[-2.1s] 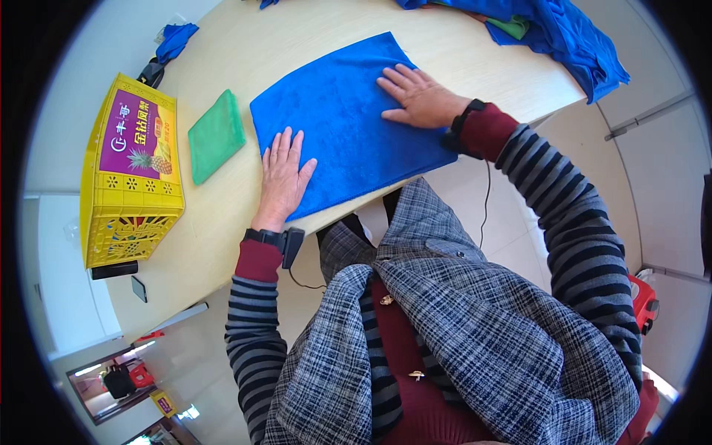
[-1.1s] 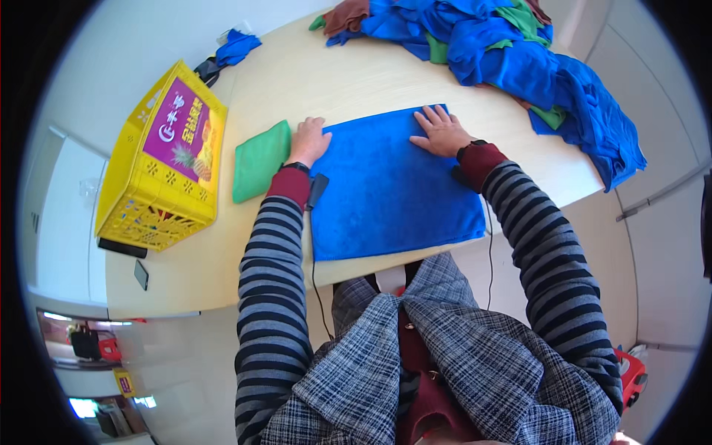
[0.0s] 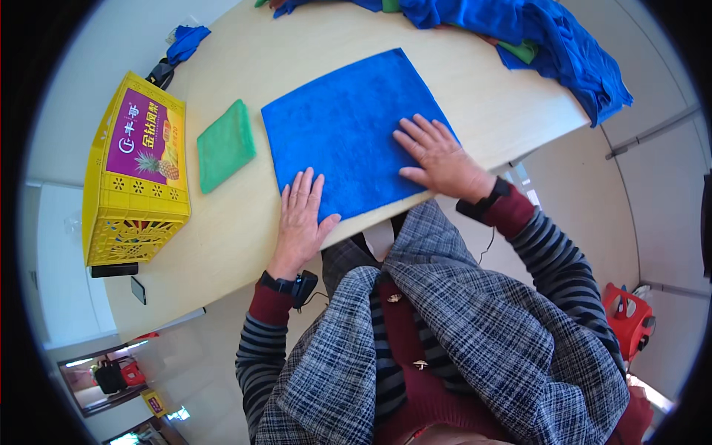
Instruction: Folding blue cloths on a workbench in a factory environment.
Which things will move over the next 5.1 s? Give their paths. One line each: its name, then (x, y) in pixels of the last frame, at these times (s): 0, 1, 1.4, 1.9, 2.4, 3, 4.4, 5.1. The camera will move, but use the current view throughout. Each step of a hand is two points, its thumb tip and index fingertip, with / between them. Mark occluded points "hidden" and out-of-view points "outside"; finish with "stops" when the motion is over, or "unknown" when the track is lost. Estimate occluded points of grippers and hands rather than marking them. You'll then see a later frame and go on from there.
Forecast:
blue cloth: (356, 136) (361, 141) (362, 142) (363, 141) (363, 141) (343, 197) (344, 189) (344, 189)
left hand: (338, 217)/(323, 179) (286, 144)/(281, 144) (284, 160)/(265, 142) (344, 180)/(337, 148) (329, 190)/(311, 160) (316, 229)/(295, 204) (324, 209)/(300, 187) (155, 296)/(150, 309)
right hand: (401, 176)/(397, 134) (418, 96)/(423, 91) (434, 106)/(441, 94) (331, 181)/(333, 142) (412, 137)/(419, 107) (398, 179)/(396, 148) (430, 146)/(427, 119) (463, 140)/(460, 120)

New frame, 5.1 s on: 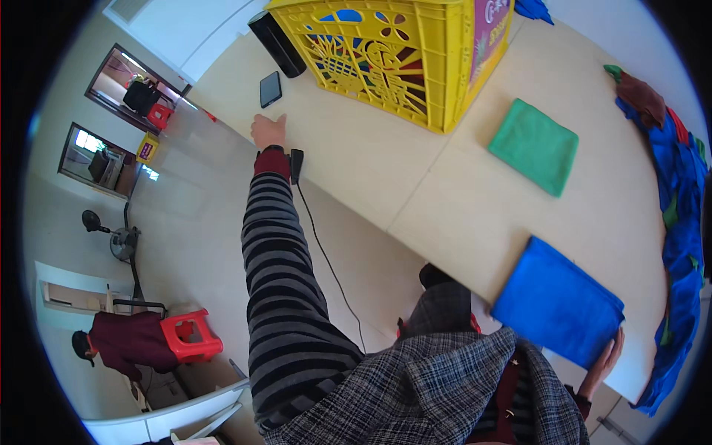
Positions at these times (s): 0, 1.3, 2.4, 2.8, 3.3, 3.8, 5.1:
black smartphone: (270, 89) (304, 130) (333, 153) stops
left hand: (282, 116)/(261, 118) (324, 144)/(293, 131) unknown
right hand: (612, 343)/(621, 329) (611, 331)/(620, 322) (603, 332)/(616, 323) (604, 333)/(616, 325) (604, 334)/(615, 326) (628, 317)/(625, 292) (605, 347)/(604, 340)

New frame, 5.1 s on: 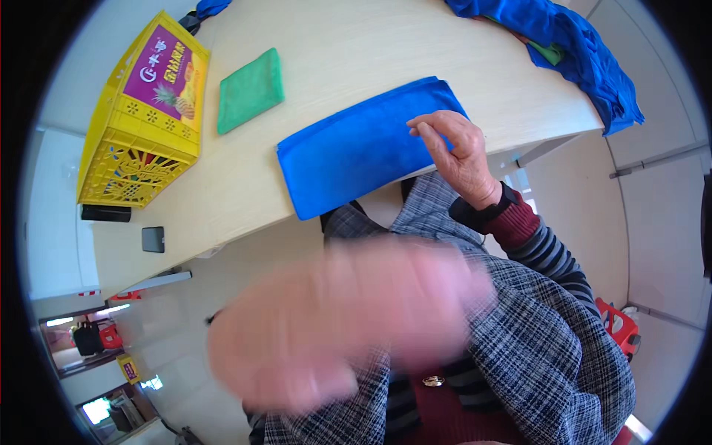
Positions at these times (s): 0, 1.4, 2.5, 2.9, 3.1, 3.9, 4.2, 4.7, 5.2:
blue cloth: (367, 145) (367, 145) (344, 143) (382, 130) (391, 128) stops
left hand: (347, 379)/(441, 304) (330, 157)/(310, 132) (255, 131)/(257, 120) (368, 91)/(345, 66) (380, 96)/(359, 67) (346, 132)/(345, 122) (370, 165)/(370, 142) (367, 185)/(363, 152) (362, 193)/(357, 159)
right hand: (420, 129)/(413, 126) (393, 121)/(394, 92) (335, 204)/(332, 151) (361, 226)/(358, 192) (367, 228)/(360, 192) (370, 223)/(358, 185) (383, 233)/(370, 198) (341, 187)/(345, 142) (371, 160)/(372, 120)

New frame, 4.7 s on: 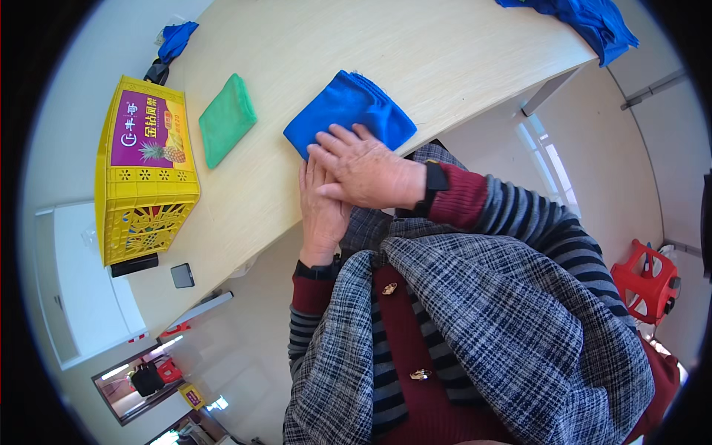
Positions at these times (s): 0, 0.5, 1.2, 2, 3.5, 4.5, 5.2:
blue cloth: (349, 113) (349, 113) (349, 113) (349, 113) (349, 113) (183, 103) (214, 121)
left hand: (353, 182)/(338, 150) (350, 190)/(333, 159) (335, 185)/(327, 163) (352, 148)/(322, 122) (307, 216)/(303, 205) (179, 116)/(183, 112) (211, 134)/(227, 127)
right hand: (324, 192)/(317, 146) (345, 157)/(337, 117) unknown

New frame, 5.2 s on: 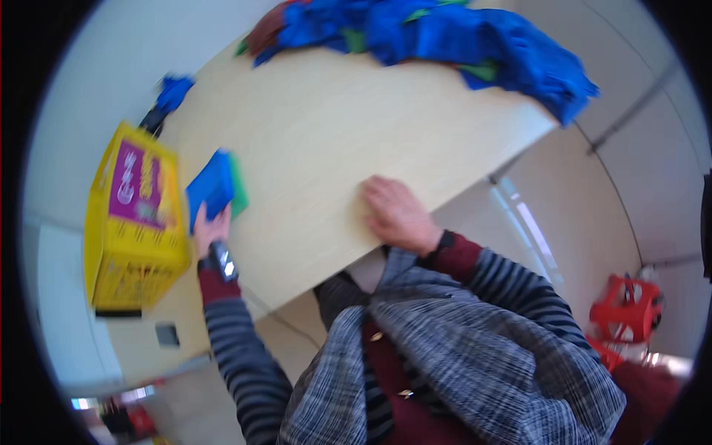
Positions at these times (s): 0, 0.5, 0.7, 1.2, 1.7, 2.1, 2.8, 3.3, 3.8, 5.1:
blue cloth: hidden (458, 33) (458, 33) (439, 24) (401, 89) (366, 169) (356, 202) (346, 198) (290, 177) (348, 198)
left hand: (206, 199)/(221, 195) (269, 247)/(275, 248) (282, 249)/(287, 249) (284, 251)/(288, 251) (295, 252)/(292, 245) (333, 283)/(300, 250) (295, 275)/(295, 263) (286, 270)/(281, 268) (186, 258)/(183, 256) (234, 279)/(239, 271)
right hand: (372, 213)/(369, 190) (469, 72)/(471, 73) (480, 51)/(484, 51) (434, 39)/(437, 41) (341, 206)/(341, 199) (310, 287)/(308, 286) (414, 137)/(418, 135) (416, 127)/(424, 126) (508, 32)/(507, 36) (511, 105)/(507, 101)

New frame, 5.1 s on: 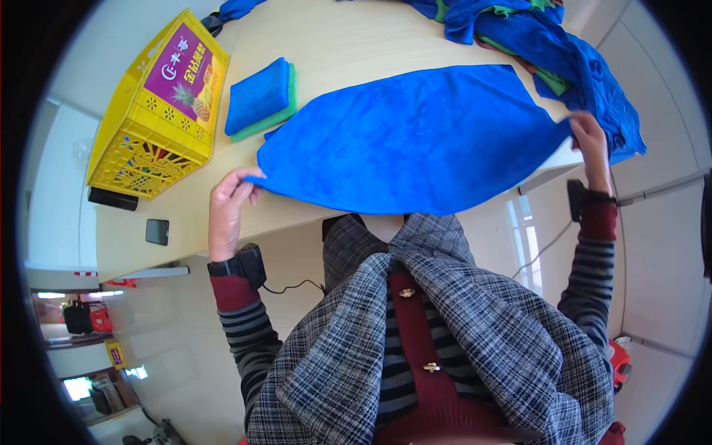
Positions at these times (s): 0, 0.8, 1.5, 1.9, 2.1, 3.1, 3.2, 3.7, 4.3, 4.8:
blue cloth: (406, 139) (403, 158) (409, 164) (403, 139) (406, 108) (423, 76) (444, 43) (425, 112) (404, 125) (408, 130)
left hand: (256, 184)/(264, 178) (393, 122)/(390, 115) (403, 140)/(390, 128) (417, 234)/(416, 220) (384, 223)/(382, 217) (291, 5)/outside outside (327, 140)/(336, 122) (338, 189)/(334, 180) (337, 203)/(335, 199)
right hand: (570, 120)/(567, 115) (398, 108)/(384, 102) (392, 103)/(377, 93) (414, 55)/(395, 45) (461, 23)/(441, 1) (557, 13)/(553, 11) (578, 11)/(573, 8) (410, 183)/(405, 173) (466, 172)/(461, 158) (511, 165)/(511, 156)

